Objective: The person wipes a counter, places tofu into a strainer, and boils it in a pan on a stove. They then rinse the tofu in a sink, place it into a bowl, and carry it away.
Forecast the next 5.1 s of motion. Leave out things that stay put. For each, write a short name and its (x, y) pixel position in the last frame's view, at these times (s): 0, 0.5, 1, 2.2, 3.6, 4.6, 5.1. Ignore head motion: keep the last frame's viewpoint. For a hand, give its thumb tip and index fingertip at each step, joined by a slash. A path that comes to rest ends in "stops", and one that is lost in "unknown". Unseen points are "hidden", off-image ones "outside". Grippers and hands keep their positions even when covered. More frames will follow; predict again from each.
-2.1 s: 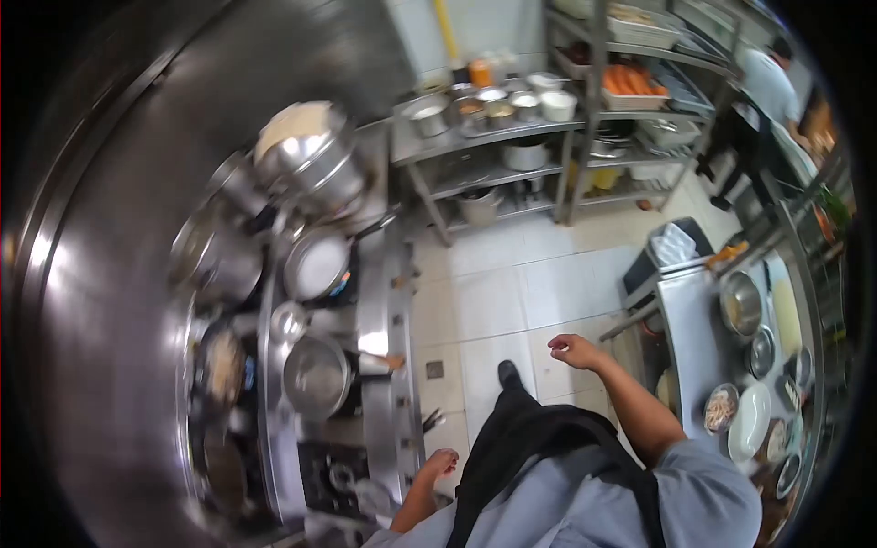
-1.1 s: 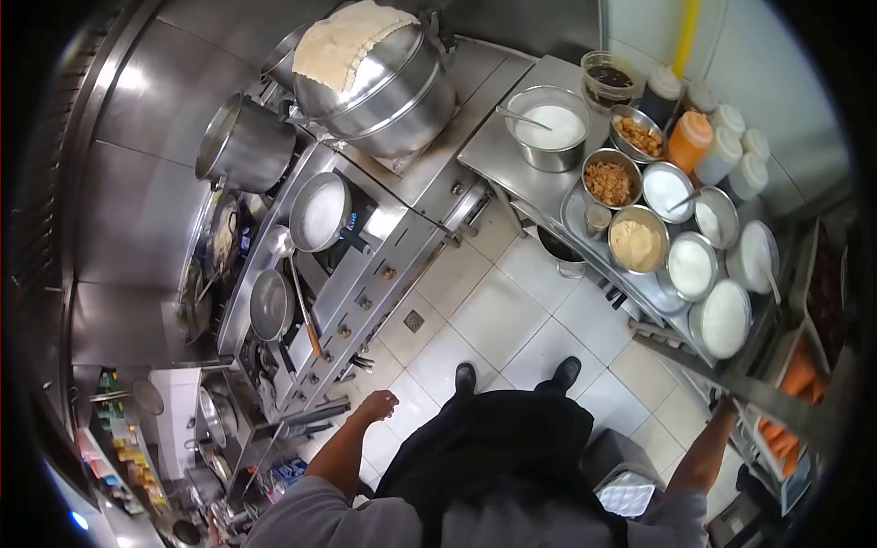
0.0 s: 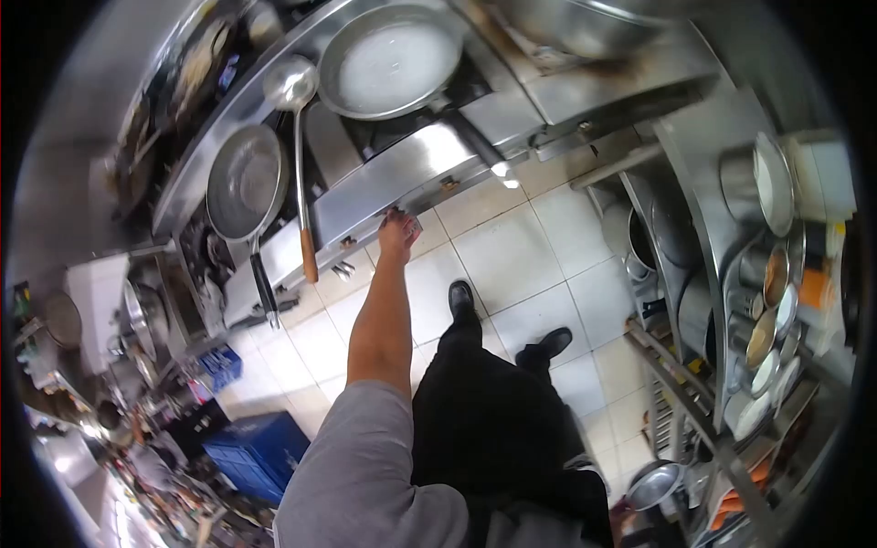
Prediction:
small steel bowl: (655, 485) (637, 382) (602, 348) (604, 358) (433, 332) (225, 442) (146, 382)
stove burner knob: (393, 214) (383, 225) (377, 227) (363, 233) (348, 276) hidden hidden
left hand: (396, 210)/(400, 212) (400, 215)/(399, 212) (401, 209)/(398, 214) (404, 209)/(390, 218) (410, 407)/(404, 405) (317, 454)/(321, 451) (222, 431)/(225, 428)
right hand: (619, 503)/(623, 503) (621, 424)/(625, 412) (609, 386)/(611, 361) (618, 391)/(620, 372) (461, 337)/(452, 321) (214, 429)/(219, 428) (150, 378)/(153, 380)

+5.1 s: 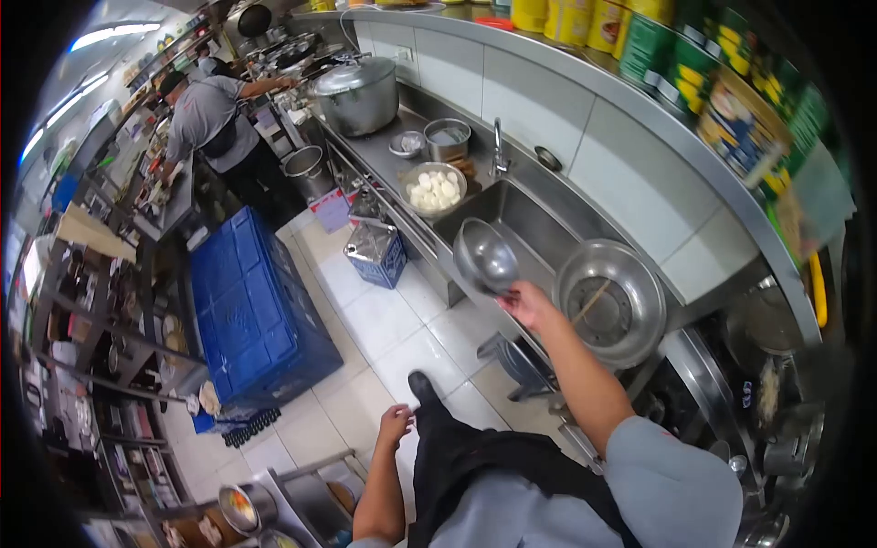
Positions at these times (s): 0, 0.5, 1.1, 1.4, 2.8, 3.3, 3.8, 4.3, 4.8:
small steel bowl: (485, 256) (478, 191) (450, 155) (443, 150) (499, 279) (500, 249) (499, 244) (415, 200) (281, 282)
perforated steel strainer bowl: (434, 190) (434, 189) (449, 163) (446, 153) (433, 213) (433, 213) (433, 213) (448, 210) (338, 215)
white tofu pieces: (434, 190) (432, 182) (447, 158) (446, 163) (499, 288) (501, 258) (500, 252) (421, 208) (284, 284)
left hand: (410, 410)/(410, 408) (424, 207)/(433, 219) (417, 165)/(415, 162) (413, 150)/(415, 133) (509, 277)/(508, 277) (516, 276)/(516, 275) (507, 231)/(510, 232) (406, 209)/(404, 210) (292, 230)/(292, 229)
right hand: (509, 286)/(501, 287) (509, 243)/(511, 241) (457, 194)/(460, 194) (450, 186)/(455, 185) (504, 348)/(511, 339) (516, 321)/(515, 321) (514, 318)/(522, 312) (473, 263)/(477, 256) (336, 302)/(338, 302)

